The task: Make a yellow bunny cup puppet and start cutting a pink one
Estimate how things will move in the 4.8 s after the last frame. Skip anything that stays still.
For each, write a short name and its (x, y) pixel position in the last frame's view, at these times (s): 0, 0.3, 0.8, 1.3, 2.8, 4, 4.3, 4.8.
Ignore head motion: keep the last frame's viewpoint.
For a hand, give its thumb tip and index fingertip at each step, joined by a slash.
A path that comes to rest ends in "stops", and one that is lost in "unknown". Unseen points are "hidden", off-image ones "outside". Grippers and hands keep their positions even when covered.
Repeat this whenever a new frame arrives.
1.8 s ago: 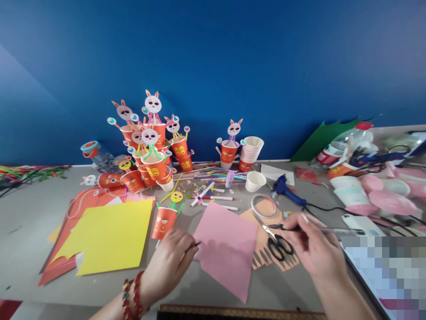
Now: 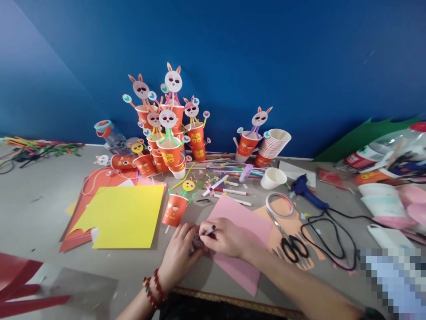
black and white pen: (209, 231) (210, 230) (209, 231) (207, 228) (193, 234) (213, 228) (225, 226) (215, 230)
left hand: (203, 245)/(203, 232) (205, 246)/(202, 231) (203, 245)/(203, 231) (205, 246)/(202, 232) (204, 245)/(199, 240) (205, 246)/(203, 230) stops
right hand: (203, 237)/(202, 240) (204, 235)/(202, 239) (203, 237)/(202, 240) (203, 236)/(202, 240) (197, 236)/(198, 236) (205, 232)/(206, 237) (217, 226)/(215, 233) (207, 234)/(205, 238)

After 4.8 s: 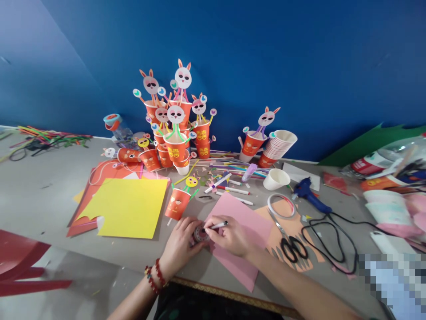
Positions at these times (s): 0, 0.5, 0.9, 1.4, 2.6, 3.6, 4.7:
black and white pen: (216, 226) (213, 224) (208, 236) (229, 220) (237, 234) (241, 234) (225, 243)
small clear tape roll: (200, 234) (200, 234) (198, 234) (202, 232) (214, 242) (212, 239) (209, 240)
left hand: (206, 240)/(205, 224) (205, 241)/(204, 225) (205, 240)/(204, 225) (206, 242)/(204, 224) (213, 250)/(216, 230) stops
right hand: (208, 229)/(206, 232) (206, 229)/(204, 233) (205, 235)/(204, 238) (220, 220)/(218, 226) (229, 231)/(222, 223) (230, 233)/(228, 233) (217, 240)/(218, 249)

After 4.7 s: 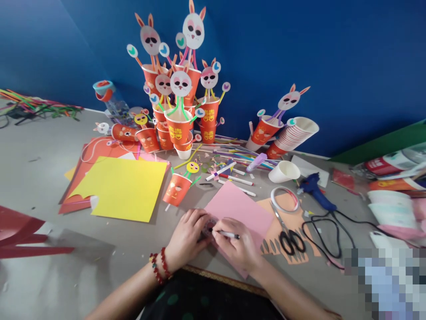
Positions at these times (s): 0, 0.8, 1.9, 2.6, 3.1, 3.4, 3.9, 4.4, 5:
black and white pen: (225, 234) (228, 249) (207, 234) (217, 218) (238, 214) (240, 217) (242, 215) stops
small clear tape roll: (208, 228) (211, 228) (204, 228) (206, 230) (210, 228) (210, 228) (204, 208) (209, 214) (209, 214)
left hand: (211, 236)/(215, 218) (211, 235)/(214, 217) (210, 236)/(214, 221) (214, 238)/(213, 220) (213, 236)/(214, 219) (214, 238)/(214, 217) (205, 215)/(203, 198) (210, 222)/(209, 202) (210, 221)/(211, 206)
right hand: (217, 230)/(218, 239) (218, 237)/(217, 245) (211, 232)/(208, 235) (213, 221)/(214, 230) (229, 212)/(228, 214) (231, 214)/(229, 214) (236, 211)/(230, 208) stops

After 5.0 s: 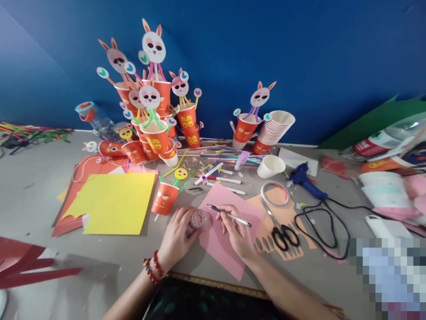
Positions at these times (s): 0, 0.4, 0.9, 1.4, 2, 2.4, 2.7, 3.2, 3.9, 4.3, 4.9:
black and white pen: (230, 215) (230, 216) (215, 218) (208, 216) (207, 215) (208, 216) (204, 227) (211, 211) (208, 211) (207, 208) (190, 206)
right hand: (223, 213)/(218, 210) (223, 213)/(218, 212) (207, 219)/(205, 222) (201, 219)/(200, 225) (200, 217)/(199, 224) (200, 217)/(199, 223) (200, 222)/(201, 229) (203, 212)/(205, 220) (200, 214)/(201, 222) (200, 213)/(201, 219) (192, 212)/(193, 215)

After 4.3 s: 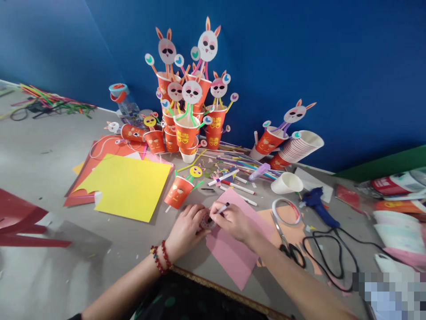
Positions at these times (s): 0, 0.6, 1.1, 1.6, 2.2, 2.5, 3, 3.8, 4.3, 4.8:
black and white pen: (221, 211) (203, 205) (203, 210) (209, 213) (229, 217) (220, 219) (215, 226) (243, 234) (245, 238) (249, 239)
small clear tape roll: (207, 220) (206, 222) (205, 224) (205, 222) (207, 221) (207, 222) (207, 221) (201, 215) (157, 176) (163, 175)
left hand: (211, 230)/(210, 214) (210, 228)/(210, 212) (211, 229)/(208, 215) (210, 231)/(209, 217) (210, 230)/(210, 212) (210, 231)/(209, 214) (208, 229)/(209, 213) (202, 225)/(203, 205) (161, 180)/(157, 167) (164, 178)/(162, 168)
right hand: (213, 214)/(214, 220) (205, 211)/(205, 214) (204, 214)/(205, 215) (208, 215)/(208, 219) (225, 215)/(224, 222) (215, 217)/(215, 223) (213, 223)/(212, 227) (239, 230)/(231, 221) (237, 234)/(229, 225) (240, 234)/(232, 224)

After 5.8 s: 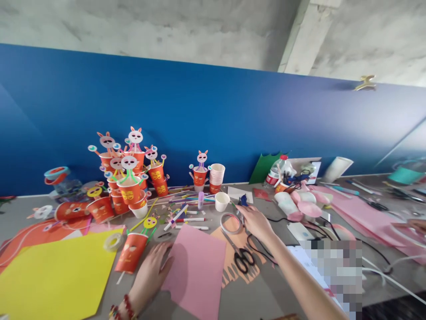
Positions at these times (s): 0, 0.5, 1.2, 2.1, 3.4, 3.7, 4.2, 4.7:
black and white pen: (242, 219) (229, 219) (210, 219) stops
pink paper sheet: (196, 269) (196, 269) (195, 272) (193, 270) (198, 233) (200, 232) (193, 257) (190, 267)
left hand: (172, 256)/(174, 245) (172, 256)/(174, 246) (167, 254)/(172, 240) (174, 248)/(174, 251) (181, 241)/(183, 248) (187, 252)/(189, 254) (171, 240)/(173, 229) (167, 252)/(176, 237)
right hand: (248, 216)/(236, 207) (222, 220)/(208, 212) (211, 248)/(208, 232) (214, 241)/(214, 230) (217, 236)/(215, 234) (219, 236)/(217, 231) (213, 249)/(210, 231) (216, 240)/(212, 239)

